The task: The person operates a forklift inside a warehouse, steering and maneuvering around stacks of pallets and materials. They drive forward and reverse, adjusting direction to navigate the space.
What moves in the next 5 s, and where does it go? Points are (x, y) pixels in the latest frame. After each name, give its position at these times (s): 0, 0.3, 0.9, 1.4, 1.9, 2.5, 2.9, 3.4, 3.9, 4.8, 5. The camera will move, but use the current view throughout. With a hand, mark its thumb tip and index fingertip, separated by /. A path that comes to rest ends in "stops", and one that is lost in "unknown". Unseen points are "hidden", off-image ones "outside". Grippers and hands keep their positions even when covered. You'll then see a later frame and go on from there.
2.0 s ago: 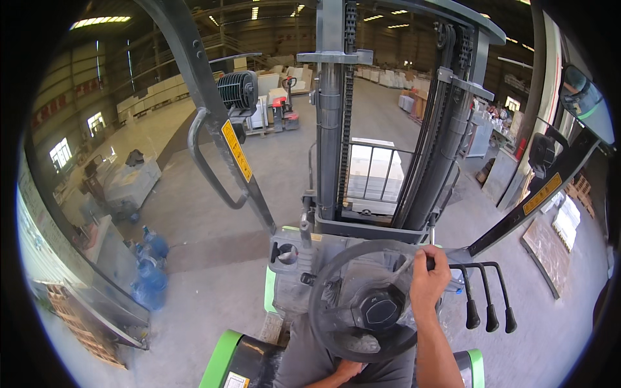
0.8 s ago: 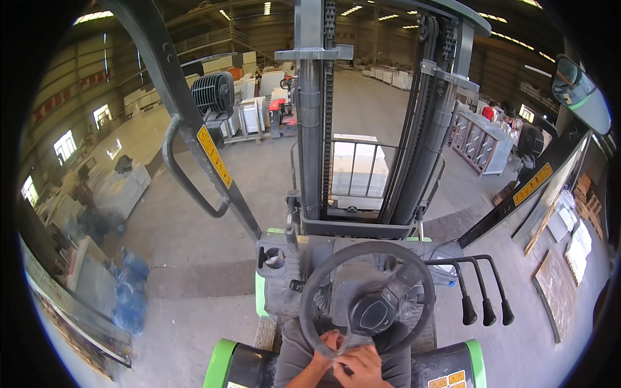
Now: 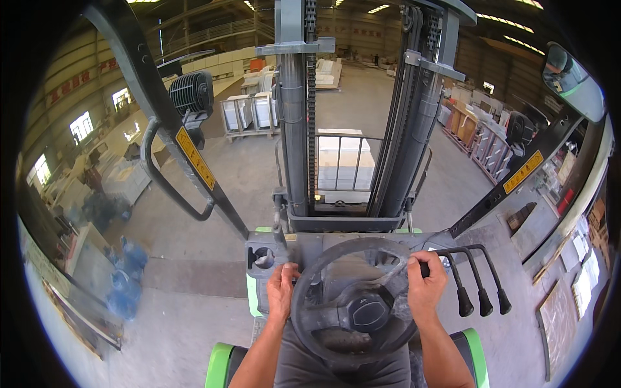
black steering wheel with knob: (359, 302) (363, 300) (368, 295) (372, 293) (389, 294) (411, 287) (400, 289) (392, 289) (385, 288) (368, 289) (373, 293)
left hand: (286, 266)/(294, 268) (290, 267)/(295, 279) (290, 264)/(295, 278) (291, 265)/(295, 281) (299, 267)/(301, 280) (316, 265)/(314, 279) (306, 267)/(306, 281) (301, 266)/(299, 281) (289, 267)/(292, 281) stops
right hand: (412, 260)/(416, 259) (414, 262)/(417, 260) (422, 275)/(426, 273) (349, 353)/(353, 353) (333, 349)/(336, 345) (342, 323)/(347, 318) (324, 321)/(330, 316) (312, 311)/(317, 304) (383, 238)/(387, 237) (289, 313)/(292, 309) (297, 326)/(300, 322)

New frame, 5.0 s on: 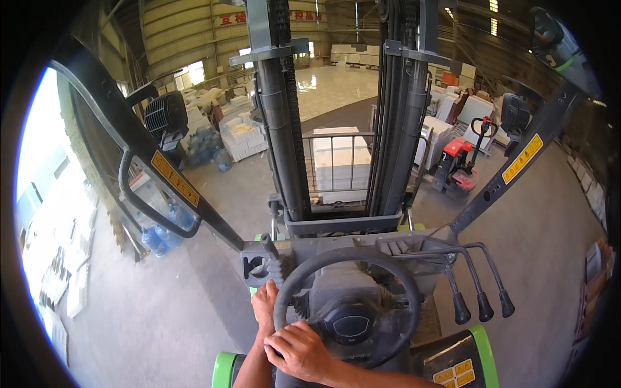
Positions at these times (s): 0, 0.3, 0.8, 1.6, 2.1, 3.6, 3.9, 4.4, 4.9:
black steering wheel with knob: (347, 311) (352, 306) (376, 302) (367, 305) (358, 306) (350, 318) (348, 319) (337, 324) (340, 321)
left hand: (270, 281)/(275, 294) (272, 279)/(273, 295) (276, 276)/(278, 291) (281, 278)/(282, 293) (278, 280)/(277, 295) (268, 293)/(276, 305) (271, 296)/(276, 308) (281, 286)/(282, 297) (277, 286)/(279, 296)
right hand: (270, 345)/(272, 341) (368, 359)/(372, 357) (339, 247)/(345, 246) (280, 314)/(285, 311) (404, 325)/(410, 323) (391, 277)/(396, 274) (388, 274)/(392, 272) (348, 265)/(352, 262) (346, 264)/(350, 261)

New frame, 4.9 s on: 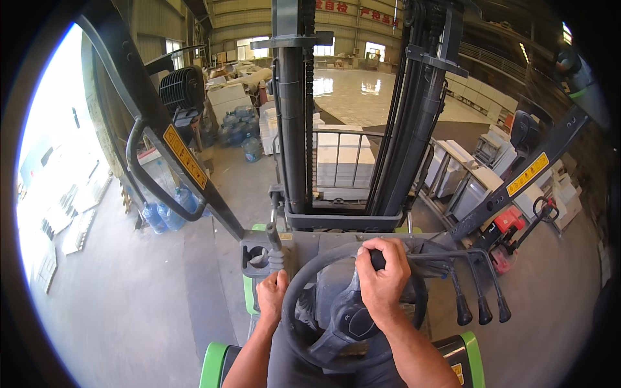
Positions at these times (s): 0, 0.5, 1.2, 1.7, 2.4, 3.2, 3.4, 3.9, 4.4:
black steering wheel with knob: (354, 307) (360, 306) (363, 303) (364, 301) (372, 298) (373, 299) (372, 300) stops
left hand: (282, 272)/(283, 283) (282, 270)/(280, 283) (280, 269)/(278, 282) (280, 267)/(277, 281) (278, 266)/(277, 281) (278, 268)/(277, 282) (275, 277)/(277, 289) (273, 291)/(280, 299) (277, 291)/(282, 296)
right hand: (364, 250)/(369, 247) (365, 248)/(371, 244) (367, 246)/(373, 242) (366, 244)/(372, 241) (368, 242)/(374, 239) (368, 241)/(375, 239) (369, 244)/(376, 242) (407, 269)/(415, 265) (288, 317)/(288, 310)

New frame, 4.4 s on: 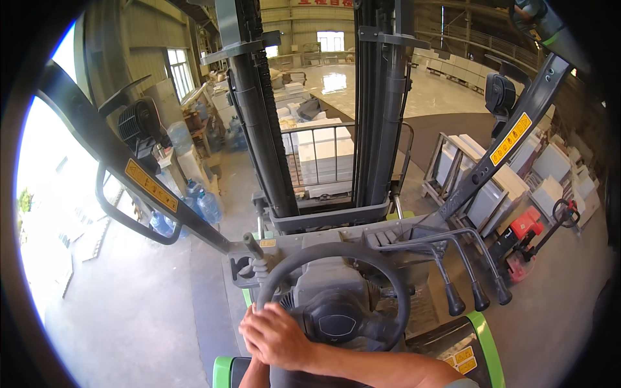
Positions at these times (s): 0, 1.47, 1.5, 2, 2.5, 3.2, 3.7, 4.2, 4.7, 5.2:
black steering wheel with knob: (334, 308) (326, 312) (327, 310) (327, 303) (327, 304) (322, 303) (326, 306) (332, 306) (330, 306) (335, 303)
left hand: (255, 305)/(262, 308) (254, 304)/(262, 313) (253, 304)/(262, 312) (251, 303)/(258, 309) (251, 303)/(259, 310) (256, 281)/(254, 293) (252, 280)/(254, 293) (254, 282)/(256, 291) (258, 306)/(261, 307) (253, 302)/(259, 309)
right hand: (256, 332)/(252, 326) (383, 334)/(387, 330) (380, 336)/(385, 332) (388, 310)/(392, 306) (388, 312)/(392, 308) (263, 276)/(264, 271) (375, 333)/(379, 330) (260, 278)/(262, 275) (244, 319)/(244, 312) (290, 258)/(296, 255)

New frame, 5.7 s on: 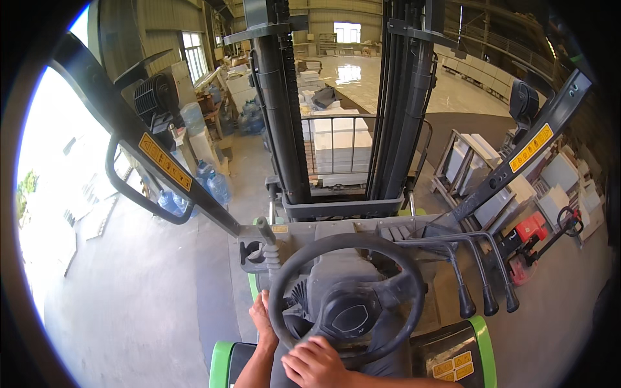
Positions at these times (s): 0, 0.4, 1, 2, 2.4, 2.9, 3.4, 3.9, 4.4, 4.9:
black steering wheel with knob: (346, 301) (359, 308) (366, 309) (343, 294) stops
left hand: (264, 292)/(270, 303) (270, 296)/(279, 305) (273, 298)/(278, 308) (267, 263)/(267, 276) (268, 263)/(267, 275) (277, 264)/(275, 272) (270, 264)/(269, 274) (266, 266)/(267, 277) stops
right hand: (288, 360)/(287, 354) (407, 302)/(408, 298) (405, 330)/(409, 327) (264, 280)/(267, 278) (389, 331)/(394, 328) (276, 310)/(278, 304) (286, 347)/(287, 341) (282, 347)/(283, 343) stops

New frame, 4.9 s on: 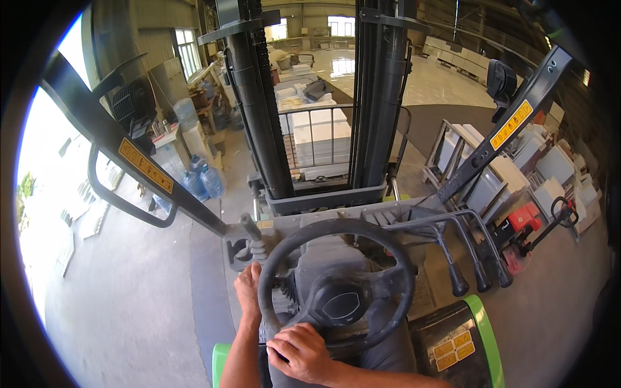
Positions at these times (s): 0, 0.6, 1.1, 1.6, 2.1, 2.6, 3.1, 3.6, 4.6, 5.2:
black steering wheel with knob: (337, 286) (340, 283) (346, 281) stops
black hydraulic control lever: (458, 280) (458, 280) (458, 280) (458, 280) (465, 260) (467, 246) (468, 240) (469, 242) (462, 263) (462, 263)
black hydraulic control lever: (482, 276) (482, 276) (482, 276) (482, 276) (482, 276) (482, 276) (482, 276) (482, 276) (483, 261) (488, 218)
left hand: (255, 262)/(256, 276) (258, 260)/(259, 274) (262, 258)/(265, 269) (265, 267)/(269, 276) (262, 267)/(268, 271) (264, 270)/(269, 280) (265, 270)/(271, 282) stops
right hand: (272, 346)/(274, 341) (266, 331)/(267, 326) (292, 240)/(298, 233) (297, 256)/(309, 228) (465, 277)/(476, 264) (460, 246)/(472, 234) (462, 239)/(472, 228) (461, 243)/(472, 232) (489, 276)/(497, 268) (492, 216)/(492, 213)

